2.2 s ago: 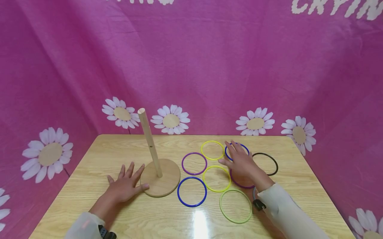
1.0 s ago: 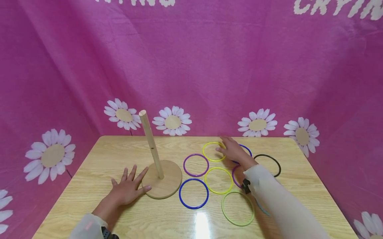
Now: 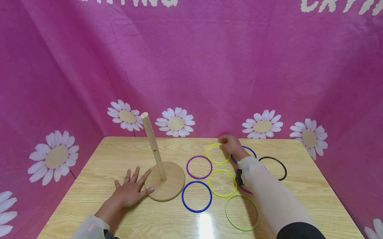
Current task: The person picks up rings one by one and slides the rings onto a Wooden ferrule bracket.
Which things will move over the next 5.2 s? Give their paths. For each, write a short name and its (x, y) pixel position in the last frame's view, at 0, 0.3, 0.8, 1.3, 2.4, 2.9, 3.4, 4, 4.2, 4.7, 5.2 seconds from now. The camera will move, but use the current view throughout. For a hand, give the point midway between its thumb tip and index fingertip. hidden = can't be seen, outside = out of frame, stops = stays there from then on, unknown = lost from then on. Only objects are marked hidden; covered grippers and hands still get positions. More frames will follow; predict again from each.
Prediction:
small yellow ring: (218, 153) (218, 153) (218, 153) (218, 151) (211, 142) (202, 135) (189, 125) (170, 110) (161, 111) (156, 125) (159, 143)
right hand: (220, 143) (222, 143) (222, 143) (225, 141) (218, 132) (210, 125) (198, 114) (181, 97) (173, 98) (167, 111) (170, 128)

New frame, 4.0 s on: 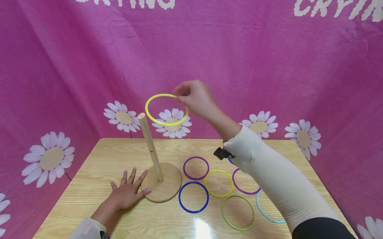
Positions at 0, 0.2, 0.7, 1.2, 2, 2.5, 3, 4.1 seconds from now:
small yellow ring: (167, 110) (158, 111) (153, 125) (156, 144) (163, 164) (164, 174) (164, 179) (164, 179)
right hand: (178, 98) (170, 99) (164, 111) (167, 129) (174, 149) (176, 159) (176, 164) (177, 164)

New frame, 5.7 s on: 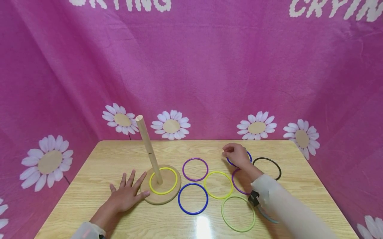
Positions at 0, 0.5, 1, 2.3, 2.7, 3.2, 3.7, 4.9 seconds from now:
small blue ring: (239, 157) (239, 157) (239, 157) (238, 155) (236, 154) (231, 152) (220, 149) (186, 130)
right hand: (224, 150) (239, 144) (244, 146) (245, 147) (243, 147) (239, 144) (230, 141) (199, 119)

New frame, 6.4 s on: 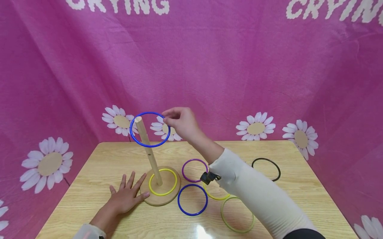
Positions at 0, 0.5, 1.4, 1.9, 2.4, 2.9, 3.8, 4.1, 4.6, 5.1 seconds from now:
small blue ring: (150, 129) (155, 143) (161, 169) (163, 177) (163, 180) stops
right hand: (166, 118) (170, 133) (174, 157) (176, 165) (177, 168) (177, 169) (201, 156) (202, 159) stops

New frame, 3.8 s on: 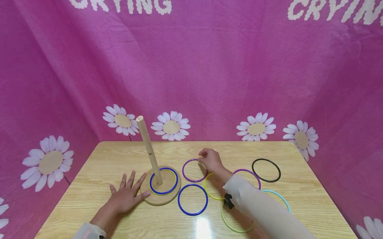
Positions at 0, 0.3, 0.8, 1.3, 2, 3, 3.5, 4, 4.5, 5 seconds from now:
small purple ring: (195, 171) (195, 171) (195, 170) (195, 170) (196, 163) (186, 144) (175, 128) (158, 119) (152, 126) (153, 143)
right hand: (202, 156) (203, 159) (203, 161) (203, 160) (204, 160) (196, 139) (186, 125) (172, 115) (167, 120) (169, 133)

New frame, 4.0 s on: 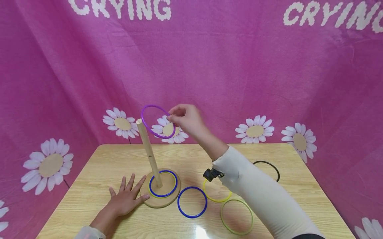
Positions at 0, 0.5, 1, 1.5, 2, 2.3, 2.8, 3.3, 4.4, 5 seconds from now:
small purple ring: (158, 121) (151, 129) (153, 145) (159, 161) (162, 172) (163, 176) (163, 182) stops
right hand: (171, 117) (166, 122) (169, 136) (172, 151) (176, 162) (177, 167) (176, 171) (176, 171) (205, 161) (229, 156)

